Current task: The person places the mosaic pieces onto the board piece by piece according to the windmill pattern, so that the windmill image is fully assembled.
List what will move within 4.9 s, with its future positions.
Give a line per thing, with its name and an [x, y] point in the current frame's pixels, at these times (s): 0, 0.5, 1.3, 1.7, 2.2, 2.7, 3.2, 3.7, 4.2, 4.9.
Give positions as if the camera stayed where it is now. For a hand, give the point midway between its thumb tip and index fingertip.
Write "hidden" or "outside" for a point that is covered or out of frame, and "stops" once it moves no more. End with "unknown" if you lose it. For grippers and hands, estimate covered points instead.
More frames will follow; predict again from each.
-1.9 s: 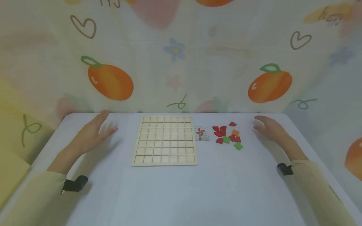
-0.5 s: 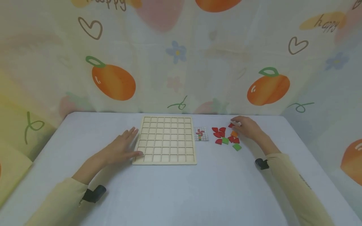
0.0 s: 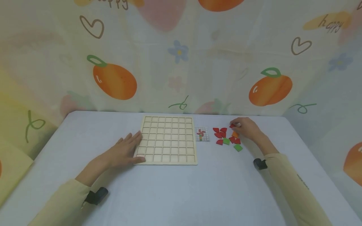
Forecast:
red quarter-circle tile: [232, 126] [233, 126] [232, 124] [227, 124] [221, 124] [212, 124] [204, 123] [195, 124] [185, 124] [172, 124]
right hand: [228, 127] [228, 128] [226, 125] [222, 124] [215, 123] [207, 123] [198, 123] [191, 123] [180, 122] [168, 122]

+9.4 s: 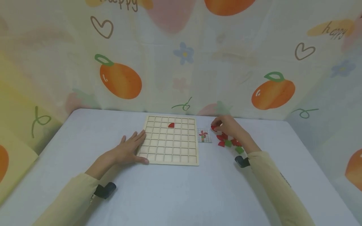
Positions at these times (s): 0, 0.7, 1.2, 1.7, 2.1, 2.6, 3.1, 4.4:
red quarter-circle tile: [213, 127] [203, 126] [193, 126] [183, 127] [174, 128] [170, 131] stops
right hand: [209, 127] [199, 126] [189, 125] [179, 127] [170, 128] [165, 129] [167, 128] [174, 126]

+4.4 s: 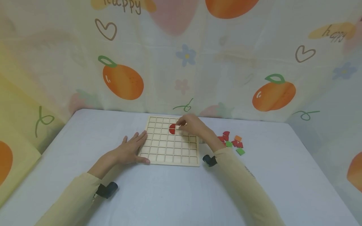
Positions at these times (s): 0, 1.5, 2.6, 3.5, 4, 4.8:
red quarter-circle tile: [226, 133] [226, 133] [226, 133] [210, 128] [195, 129] [182, 131]
right hand: [175, 126] [221, 129] [222, 131] [205, 127] [191, 128] [177, 130]

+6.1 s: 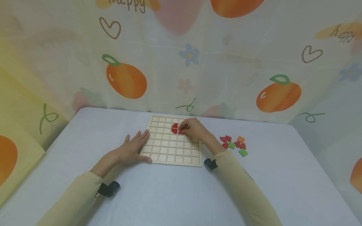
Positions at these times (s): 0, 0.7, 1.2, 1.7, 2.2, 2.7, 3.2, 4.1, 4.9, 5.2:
red quarter-circle tile: [225, 146] [225, 146] [225, 146] [225, 146] [225, 146] [224, 146] [225, 144] [217, 137] [205, 133] [201, 131]
right hand: [177, 130] [179, 129] [196, 128] [209, 130] [218, 136] [221, 146] [220, 147] [212, 138] [201, 132] [197, 131]

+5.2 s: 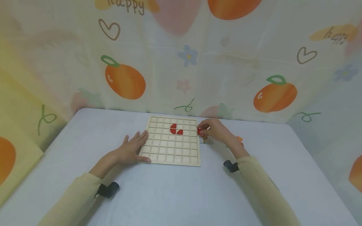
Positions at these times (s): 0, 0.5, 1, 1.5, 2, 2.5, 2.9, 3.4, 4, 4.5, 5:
red quarter-circle tile: [200, 131] [192, 130] [187, 131] stops
red quarter-circle tile: [221, 139] [221, 139] [221, 139] [221, 139] [221, 139] [221, 139] [221, 139] [221, 138] [222, 139] [220, 135] [214, 131]
right hand: [195, 131] [187, 129] [183, 130] [182, 131] [184, 131] [199, 129] [206, 131] [217, 138] [217, 140] [214, 136] [208, 132]

